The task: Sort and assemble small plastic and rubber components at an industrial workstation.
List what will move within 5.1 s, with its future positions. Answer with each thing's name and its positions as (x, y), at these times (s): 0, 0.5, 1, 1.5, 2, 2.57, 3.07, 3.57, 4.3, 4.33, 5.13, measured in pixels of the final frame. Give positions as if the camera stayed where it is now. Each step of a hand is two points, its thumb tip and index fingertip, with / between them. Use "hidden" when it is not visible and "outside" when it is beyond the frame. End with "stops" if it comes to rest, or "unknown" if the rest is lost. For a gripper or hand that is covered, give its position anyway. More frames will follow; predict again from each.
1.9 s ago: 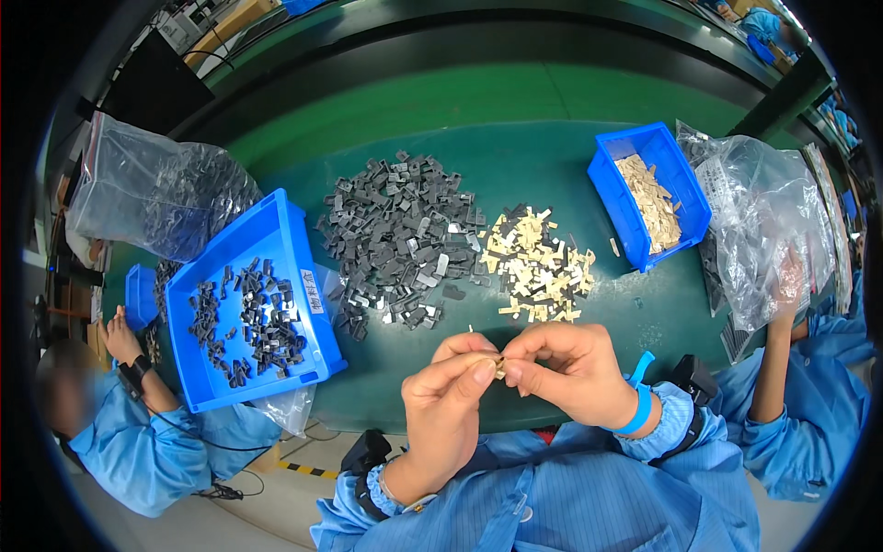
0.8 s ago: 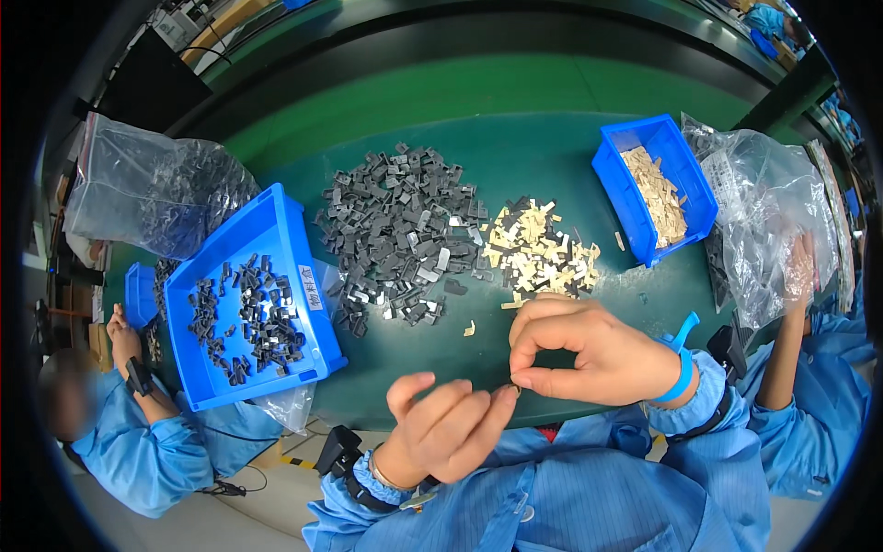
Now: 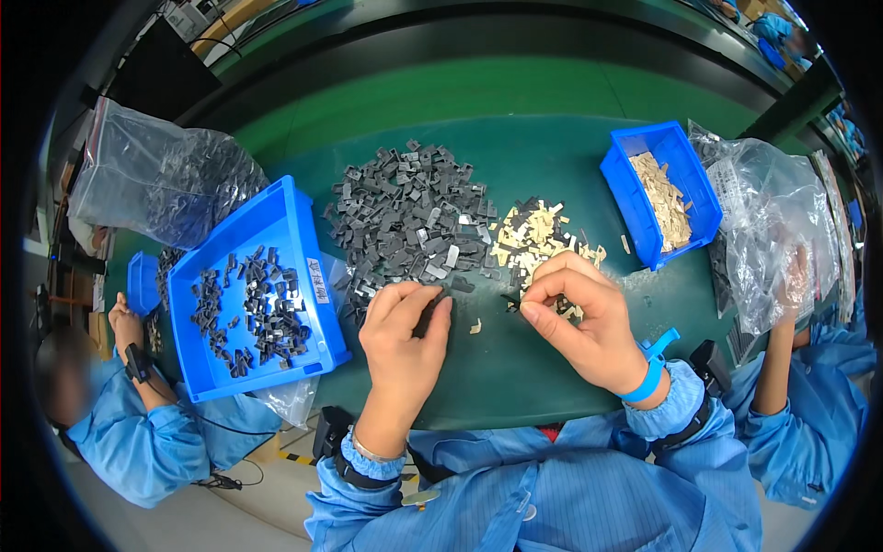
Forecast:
black adhesive rubber strip: (516, 305) (474, 298) (473, 296) (503, 332) (512, 343) (506, 344) (507, 348) (506, 355) hidden hidden hidden
dark gray plastic clip: (439, 295) (454, 313) (474, 334) (498, 361) (502, 356) (503, 359) (501, 361) (499, 368) (519, 385) (518, 384) (274, 352)
left hand: (442, 303)/(435, 289) (417, 295)/(408, 268) (415, 306)/(414, 298) (471, 371)/(487, 349) (496, 376)/(489, 346) (497, 381)/(490, 352) (500, 383)/(493, 354) (495, 393)/(490, 368) (511, 392)/(516, 352) (512, 391)/(517, 353) (271, 366)/(256, 342)
right hand: (528, 314)/(533, 302) (485, 328)/(486, 301) (486, 331)/(487, 299) (506, 372)/(512, 333) (524, 360)/(525, 349) (518, 363)/(522, 352) (515, 368)/(523, 355) (514, 366)/(522, 350) (522, 377)/(526, 376) (520, 376)/(524, 376) (530, 317)/(536, 304)

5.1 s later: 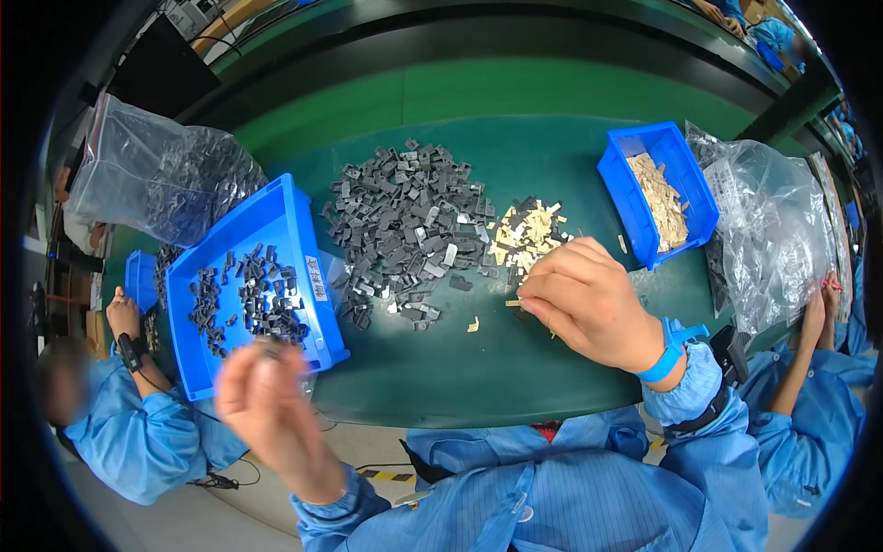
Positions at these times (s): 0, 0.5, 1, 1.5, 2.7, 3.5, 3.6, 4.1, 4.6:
black adhesive rubber strip: (515, 302) (513, 301) (507, 302) hidden (508, 358) (502, 353) (502, 357) (501, 348) (476, 344)
tan backing paper: (515, 302) (513, 301) (507, 302) hidden (508, 358) (504, 353) (505, 360) (503, 350) (678, 193)
left hand: (266, 365)/(251, 341) (401, 353)/(398, 325) (483, 348)/(480, 316) (483, 345)/(479, 315) (509, 368)/(517, 358) (498, 362)/(504, 345) (491, 362)/(494, 344) (497, 360)/(498, 342) (467, 357)/(460, 343)
right hand: (526, 315)/(532, 303) (532, 307)/(528, 292) (521, 313)/(516, 296) (518, 306)/(520, 299) (525, 364)/(521, 348) (520, 358)/(511, 351) (518, 359)/(510, 350) (515, 355)/(504, 351) (690, 203)/(689, 197)

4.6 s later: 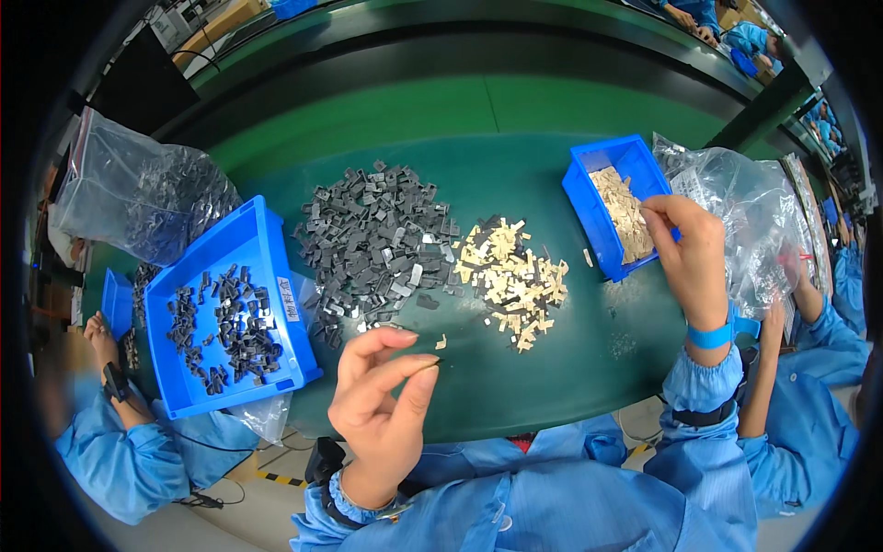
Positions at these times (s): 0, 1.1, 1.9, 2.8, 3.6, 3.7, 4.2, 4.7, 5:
black adhesive rubber strip: (440, 360) (493, 321) (485, 312) (488, 336) (471, 350) (470, 350) (474, 353) (475, 358) (468, 352)
left hand: (433, 373)/(426, 359) (407, 359)/(394, 333) (411, 339)/(421, 314) (443, 370)/(452, 337) (465, 385)/(465, 351) (466, 385)/(466, 351) (467, 388)/(464, 353) (465, 388)/(464, 356) (461, 384)/(462, 337)
right hand: (651, 215)/(650, 210) (506, 332)/(510, 326) (492, 347)/(491, 317) (495, 357)/(493, 340) (481, 368)/(484, 360) (480, 370)/(483, 362) (477, 371)/(486, 362) (472, 376)/(488, 353) (480, 367)/(485, 357)

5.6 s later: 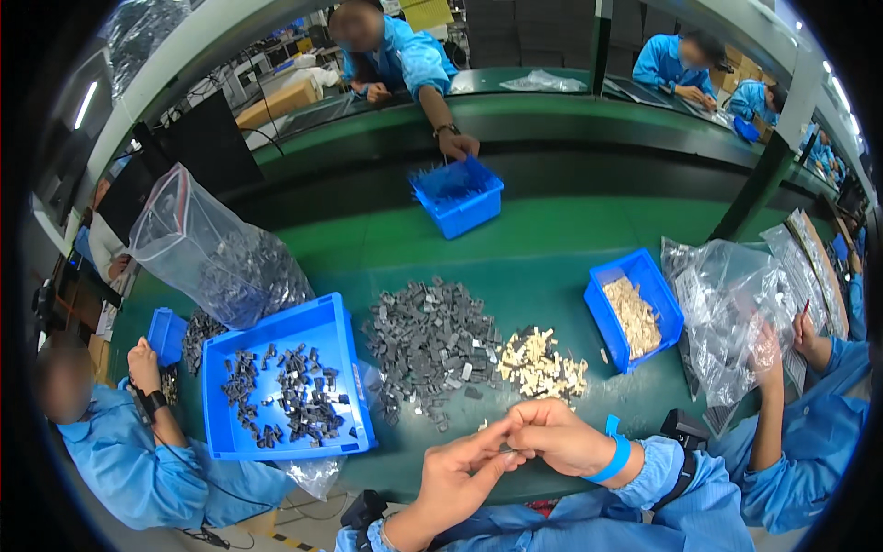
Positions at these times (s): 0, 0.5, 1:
dark gray plastic clip: (508, 448) (490, 428) hidden
left hand: (506, 457)/(507, 419) (470, 439)/(488, 423) (287, 395)/(272, 375)
right hand: (505, 439)/(514, 444) (488, 442)/(504, 424) (475, 241)/(476, 221)

